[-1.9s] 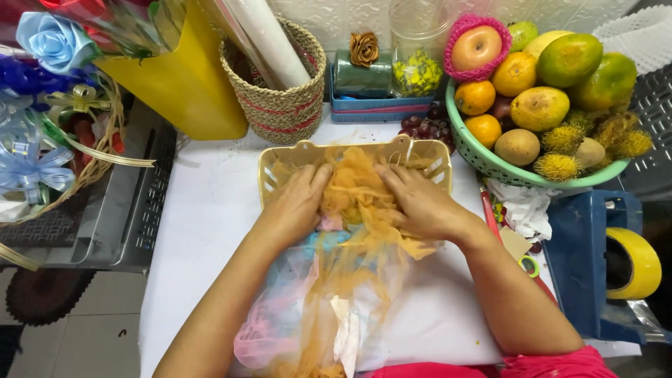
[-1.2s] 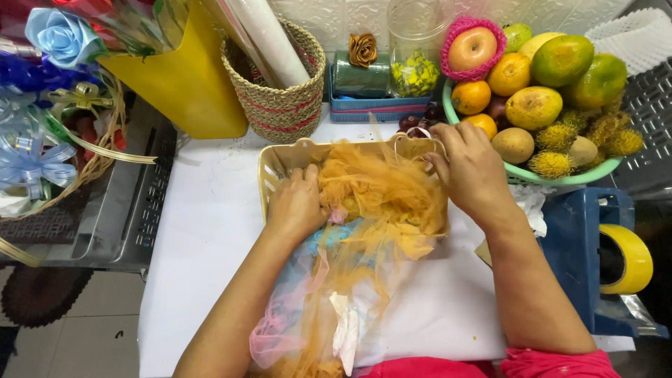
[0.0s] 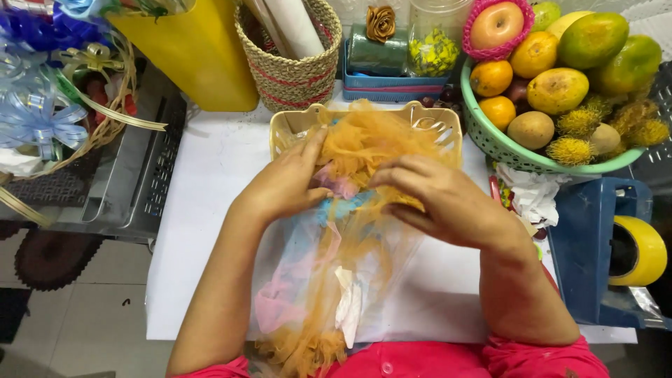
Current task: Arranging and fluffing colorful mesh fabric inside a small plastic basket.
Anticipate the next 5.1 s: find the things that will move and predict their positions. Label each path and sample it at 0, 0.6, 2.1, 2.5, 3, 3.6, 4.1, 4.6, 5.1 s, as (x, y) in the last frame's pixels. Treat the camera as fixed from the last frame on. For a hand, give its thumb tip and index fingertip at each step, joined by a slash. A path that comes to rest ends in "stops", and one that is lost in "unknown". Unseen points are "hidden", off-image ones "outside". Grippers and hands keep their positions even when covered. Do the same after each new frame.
left hand: (323, 187)/(318, 138) (293, 328)/(274, 311) (312, 174)/(306, 161) (304, 154)/(304, 158) (299, 150)/(302, 151) (334, 157)/(333, 131) (324, 149)/(330, 124) unknown
right hand: (387, 197)/(375, 172) (365, 333)/(339, 306) (430, 132)/(438, 135) (430, 149)/(428, 149) (375, 167)/(370, 134) (388, 166)/(379, 137) stops

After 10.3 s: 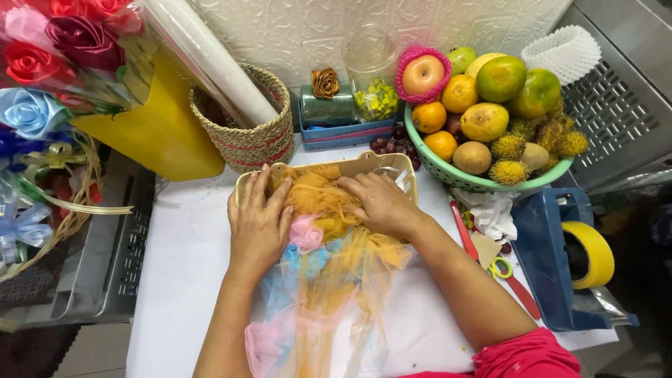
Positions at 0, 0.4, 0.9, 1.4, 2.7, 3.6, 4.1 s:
left hand: (291, 208)/(290, 182) (291, 208)/(290, 182) (292, 208)/(290, 182) (291, 207)/(290, 181) (291, 207)/(290, 181) (288, 207)/(289, 184) (280, 208)/(278, 206)
right hand: (347, 210)/(338, 181) (348, 211)/(338, 181) (350, 211)/(339, 181) (349, 210)/(338, 181) (347, 210)/(339, 181) (350, 209)/(340, 183) (371, 170)/(363, 166)

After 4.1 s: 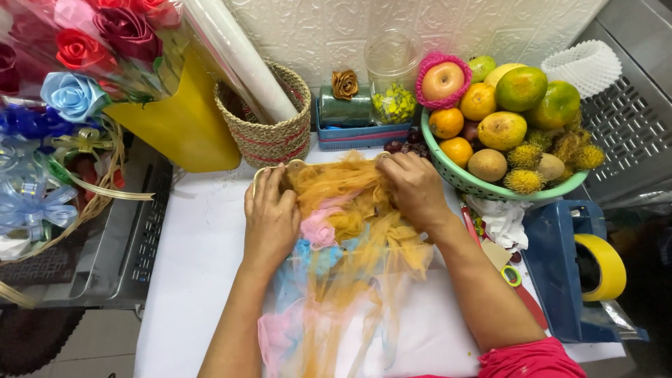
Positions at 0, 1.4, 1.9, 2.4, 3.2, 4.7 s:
orange, pink and blue mesh fabric: (336, 252) (335, 254) (333, 253) (332, 254) (341, 238) (338, 231)
left hand: (295, 204)/(294, 201) (291, 213)/(297, 192) (282, 205)/(287, 190) (288, 212)/(299, 199) (247, 334)/(250, 305) (341, 311)/(338, 295)
right hand: (387, 171)/(379, 167) (383, 214)/(368, 195) (376, 213)/(365, 199) (385, 220)/(367, 193) (315, 344)/(313, 344) (352, 234)/(345, 247)

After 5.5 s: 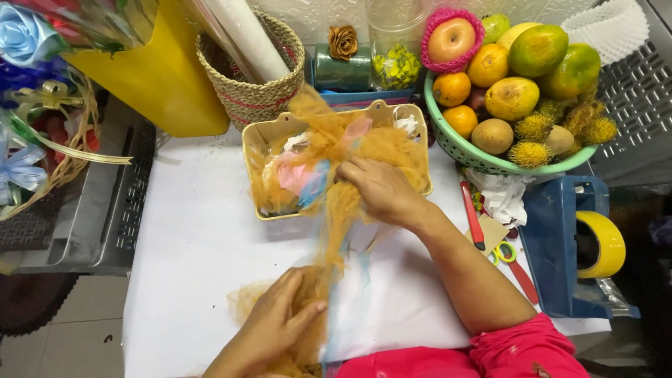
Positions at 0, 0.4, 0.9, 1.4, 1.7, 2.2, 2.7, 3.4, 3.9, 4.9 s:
yellow-handled scissors: (503, 251) (503, 251) (503, 251) (503, 251) (503, 251) (503, 251) (503, 251) (503, 251) (503, 251) (479, 261)
small brown cardboard piece: (488, 234) (488, 234) (488, 234) (488, 234) (488, 234) (488, 234) (474, 237) (454, 215) (454, 233) (454, 233)
red-handled knife: (522, 277) (522, 277) (522, 277) (522, 277) (522, 277) (522, 277) (522, 277) (522, 277) (497, 241) (482, 275)
left hand: (324, 308)/(318, 278) (251, 260)/(266, 259) (337, 304)/(333, 293) (318, 276)/(327, 283) (311, 274)/(322, 281) (303, 275)/(306, 296) (302, 265)/(306, 286) (302, 266)/(302, 294) (302, 275)/(314, 293) (305, 302)/(315, 278)
right hand: (369, 190)/(343, 180) (355, 188)/(345, 178) (364, 181)/(339, 171) (362, 188)/(330, 175) (361, 211)/(335, 183) (422, 192)/(419, 180) (482, 242)/(489, 241) (444, 250)/(453, 222) (510, 268)/(506, 249) (510, 270)/(511, 247)

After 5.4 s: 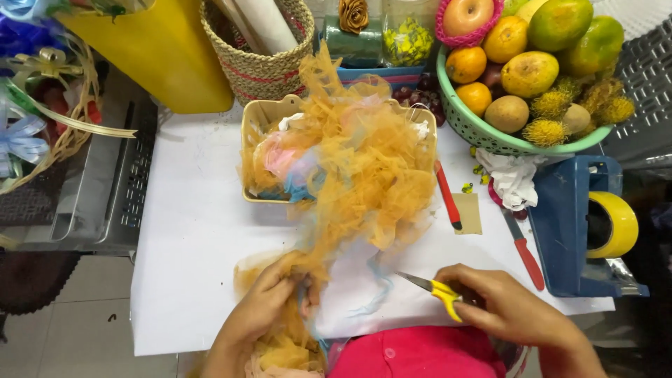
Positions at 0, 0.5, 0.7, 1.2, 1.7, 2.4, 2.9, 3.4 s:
yellow-handled scissors: (437, 291) (365, 291) (355, 281) (349, 264) (376, 269) (357, 269) (358, 279) (351, 286)
left hand: (304, 271)/(321, 280) (320, 276)/(325, 302) (322, 281)/(326, 306) (323, 298)/(336, 290) (319, 281)/(329, 302) (326, 282)/(336, 306) (327, 293)/(333, 319) (322, 299)/(328, 327)
right hand: (458, 301)/(442, 278) (390, 316)/(381, 291) (379, 314)/(360, 281) (373, 290)/(381, 278) (397, 302)/(373, 274) (370, 286)/(371, 288) (369, 307)/(377, 278) (360, 307)/(342, 289)

